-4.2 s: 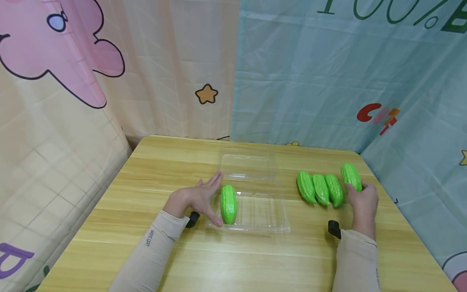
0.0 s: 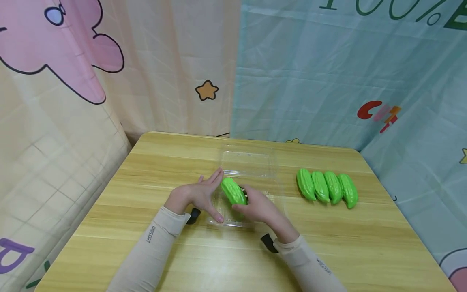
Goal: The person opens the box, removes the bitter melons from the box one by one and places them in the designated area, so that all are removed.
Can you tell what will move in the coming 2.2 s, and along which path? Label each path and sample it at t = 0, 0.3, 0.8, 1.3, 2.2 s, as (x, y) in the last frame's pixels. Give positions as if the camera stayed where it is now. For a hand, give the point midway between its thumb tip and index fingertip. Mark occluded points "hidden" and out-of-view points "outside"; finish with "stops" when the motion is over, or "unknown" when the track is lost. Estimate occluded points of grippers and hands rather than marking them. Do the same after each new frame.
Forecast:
green bitter melon: (234, 193) (245, 181) (266, 171) (292, 173) hidden
right hand: (233, 198) (244, 187) (267, 175) (292, 176) unknown

